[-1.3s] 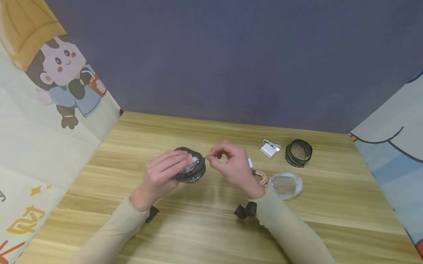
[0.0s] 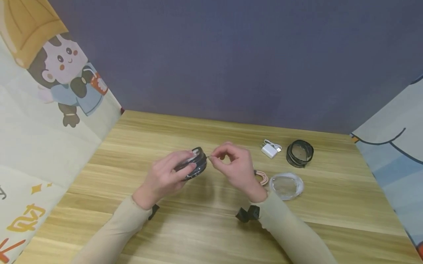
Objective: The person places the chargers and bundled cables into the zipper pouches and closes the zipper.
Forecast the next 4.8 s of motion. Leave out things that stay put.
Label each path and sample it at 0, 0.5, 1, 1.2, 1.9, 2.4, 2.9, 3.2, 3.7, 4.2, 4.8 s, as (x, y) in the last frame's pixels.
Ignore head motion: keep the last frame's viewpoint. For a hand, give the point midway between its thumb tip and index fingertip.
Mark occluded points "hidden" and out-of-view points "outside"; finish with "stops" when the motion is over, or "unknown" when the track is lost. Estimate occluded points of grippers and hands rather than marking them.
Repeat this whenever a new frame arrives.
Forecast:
left hand: (193, 168) (193, 169) (195, 172) (195, 174) (196, 177) (194, 175) (190, 173) (192, 172) (198, 167) (201, 167) (198, 169)

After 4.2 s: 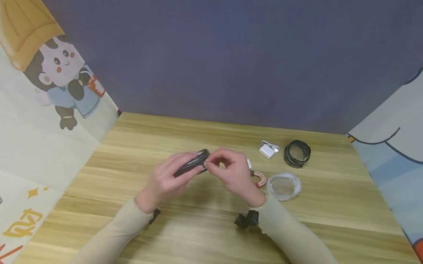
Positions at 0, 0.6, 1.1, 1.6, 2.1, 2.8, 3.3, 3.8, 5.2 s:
right hand: (208, 165) (212, 163) (216, 160) (216, 157) (213, 158) (207, 161) (208, 162) (213, 160) (212, 159)

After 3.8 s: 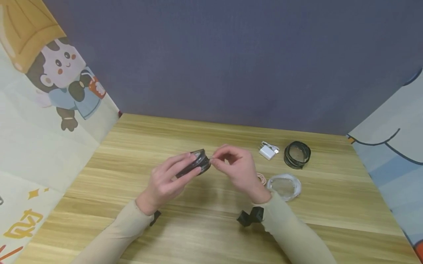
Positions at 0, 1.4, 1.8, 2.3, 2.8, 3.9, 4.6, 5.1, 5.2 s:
left hand: (198, 170) (199, 169) (199, 170) (197, 171) (196, 175) (194, 178) (189, 183) (191, 177) (191, 175)
right hand: (213, 161) (212, 160) (208, 163) (207, 165) (211, 166) (214, 165) (224, 154) (233, 152) (235, 152)

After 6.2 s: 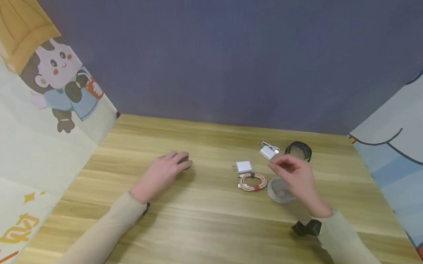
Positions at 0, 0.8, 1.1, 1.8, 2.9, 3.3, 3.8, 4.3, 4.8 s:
left hand: (188, 166) (187, 174) (187, 171) (192, 175) (213, 178) (230, 178) (241, 180) (250, 184) (247, 183)
right hand: (274, 166) (295, 174) (295, 175) (292, 179) (278, 186) (277, 186) (279, 183) stops

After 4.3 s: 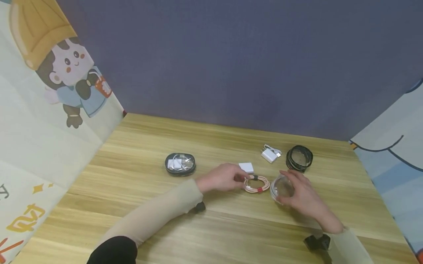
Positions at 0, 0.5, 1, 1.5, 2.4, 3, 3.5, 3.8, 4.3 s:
white round zipper pouch: (282, 188) (283, 188) (281, 189) (278, 187) (277, 188) (275, 186) stops
coiled pink cable: (256, 184) (254, 183) (246, 189) (246, 185) (261, 180) (266, 182) (266, 186) stops
left hand: (251, 185) (248, 184) (243, 182) (243, 177) (256, 172) (263, 177) (266, 181) stops

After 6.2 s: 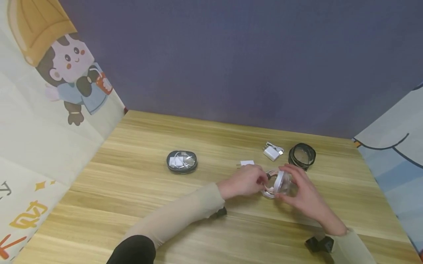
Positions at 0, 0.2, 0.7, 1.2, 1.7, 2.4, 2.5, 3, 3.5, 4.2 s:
white charger plug: (247, 163) (247, 163) (249, 166) (248, 166) (248, 166) (250, 165) (251, 165) (260, 169) (269, 176) (271, 178)
left hand: (268, 187) (267, 183) (253, 170) (250, 166) (248, 167) (250, 166) (252, 166) (261, 171) (270, 179) (272, 182)

